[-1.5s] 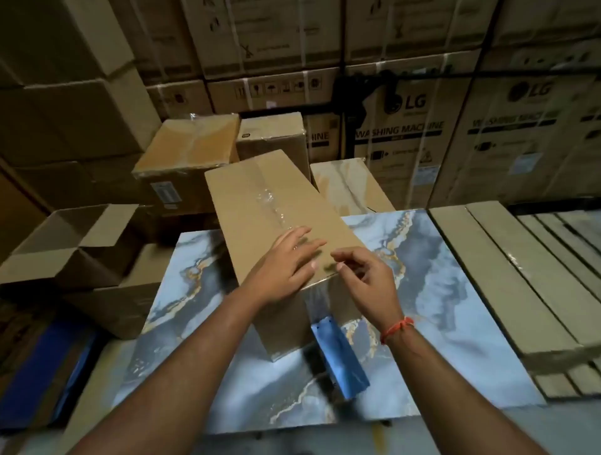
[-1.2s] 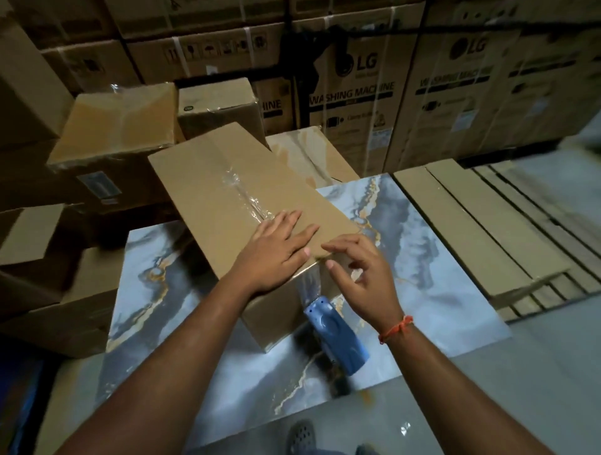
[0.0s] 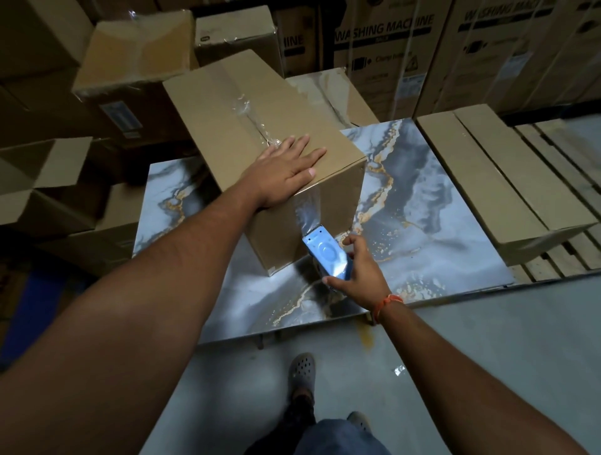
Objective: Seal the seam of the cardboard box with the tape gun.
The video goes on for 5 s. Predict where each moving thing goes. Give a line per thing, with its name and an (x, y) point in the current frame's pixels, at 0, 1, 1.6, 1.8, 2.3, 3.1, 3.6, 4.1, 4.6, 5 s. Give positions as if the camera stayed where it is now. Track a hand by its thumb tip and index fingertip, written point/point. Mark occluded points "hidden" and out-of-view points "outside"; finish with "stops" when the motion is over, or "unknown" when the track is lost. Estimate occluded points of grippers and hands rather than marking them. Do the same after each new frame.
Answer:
blue tape gun with clear tape roll: (329, 255) (350, 289) (334, 267) (333, 265) (335, 267) (336, 267) (336, 265) (334, 266) (336, 267) (344, 281)
right hand: (324, 281)/(344, 245) (350, 289)/(344, 277) (327, 264)/(325, 253) (326, 258)/(321, 249) (319, 251)/(319, 250) (318, 248)/(321, 247) (316, 243)/(323, 243) (314, 240)/(321, 240) (318, 247)/(321, 253) (328, 257)/(329, 260)

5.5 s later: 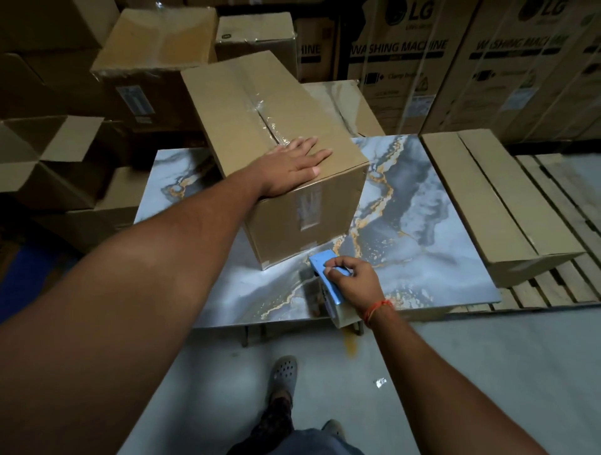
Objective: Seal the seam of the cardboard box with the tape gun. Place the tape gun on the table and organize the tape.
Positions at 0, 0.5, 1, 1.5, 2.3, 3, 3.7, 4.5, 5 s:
blue tape gun with clear tape roll: (334, 286) (374, 259) (390, 264) (381, 264) (381, 264) (381, 264) (392, 267) (384, 264) (389, 252)
left hand: (316, 169)/(327, 150) (316, 169)/(328, 149) (315, 168)/(327, 149) (314, 166)/(326, 147) (316, 168)/(328, 147) (331, 175)/(337, 157) (384, 269)/(362, 260) (390, 271)/(368, 251) (393, 256)/(373, 248)
right hand: (330, 271)/(328, 269) (365, 271)/(360, 259) (372, 274)/(367, 259) (285, 211)/(321, 196) (300, 215)/(323, 219) (413, 210)/(378, 211) (409, 260)/(400, 249) (393, 269)/(379, 252) (397, 260)/(389, 241)

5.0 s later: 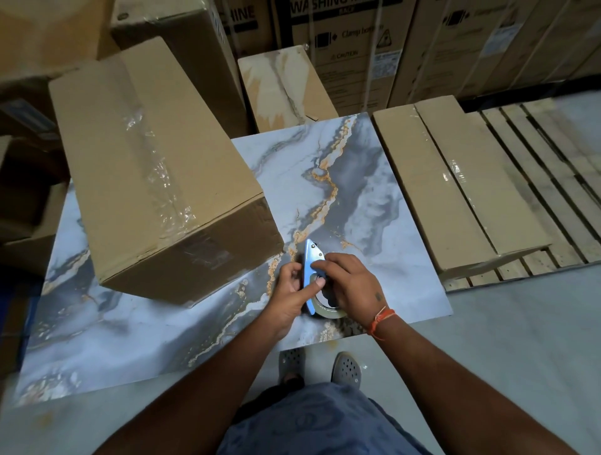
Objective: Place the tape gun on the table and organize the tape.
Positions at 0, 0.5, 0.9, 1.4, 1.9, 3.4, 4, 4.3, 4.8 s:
blue tape gun with clear tape roll: (319, 280) (314, 287) (322, 289) (318, 293) (316, 295) (310, 284) (304, 275) (302, 272) (327, 273)
left hand: (323, 284)/(307, 272) (293, 258)/(319, 263) (318, 258)/(323, 256) (308, 270)/(322, 262) (314, 273)/(317, 263) (314, 290)/(314, 258) (312, 284)/(312, 251) (312, 285)/(311, 251) (332, 290)/(334, 255)
right hand: (328, 290)/(316, 268) (329, 273)/(326, 237) (335, 262)/(329, 245) (340, 264)/(325, 259) (332, 266)/(336, 263) (351, 237)/(350, 234) (379, 201)/(383, 197) (385, 205)/(394, 200) (410, 252)/(411, 244)

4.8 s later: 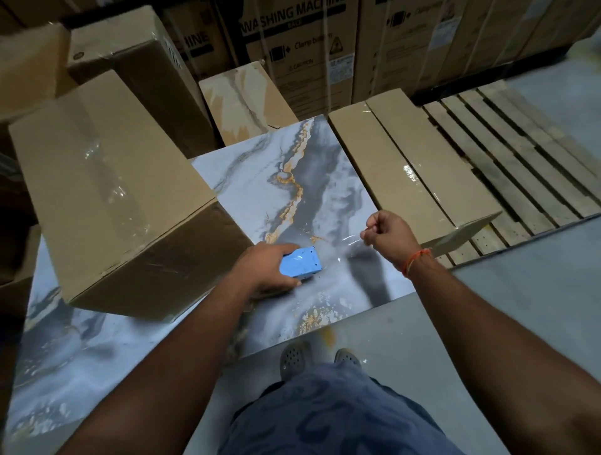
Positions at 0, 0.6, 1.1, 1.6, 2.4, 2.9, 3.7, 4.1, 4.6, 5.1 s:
blue tape gun with clear tape roll: (296, 267) (323, 264) (303, 272) stops
left hand: (300, 282)/(301, 249) (338, 279)/(315, 257) (336, 261)/(317, 245) (352, 248)/(352, 246) (353, 241)/(353, 243) (353, 244)/(353, 237) (351, 244)/(354, 243) (351, 243)/(354, 242) (348, 248)/(354, 245) (343, 251)/(322, 243)
right hand: (370, 236)/(368, 228) (382, 244)/(379, 239) (377, 239)/(374, 232) (377, 238)/(375, 229) (362, 256)/(376, 252) (363, 256)/(369, 251) (364, 256)/(366, 251) (359, 253)/(357, 252) stops

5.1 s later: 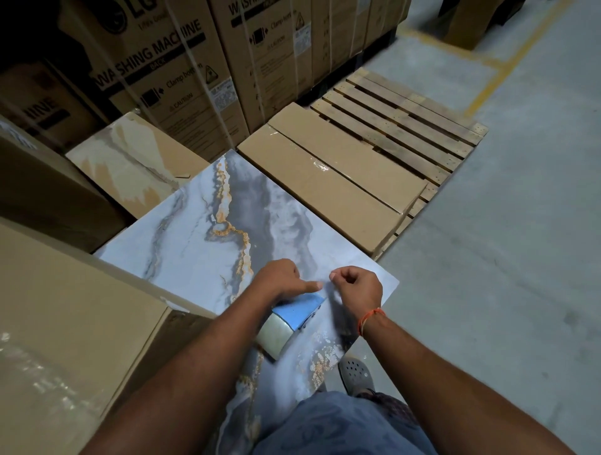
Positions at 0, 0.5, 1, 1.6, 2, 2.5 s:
left hand: (321, 284)/(294, 283) (297, 321)/(291, 310) (320, 322)/(299, 301) (320, 310)/(309, 284) (312, 310)/(305, 292) (309, 314)/(305, 295)
right hand: (335, 274)/(332, 277) (337, 270)/(335, 274) (323, 282)/(321, 284) (325, 303)/(311, 296) (329, 308)/(308, 293) (325, 306)/(304, 298)

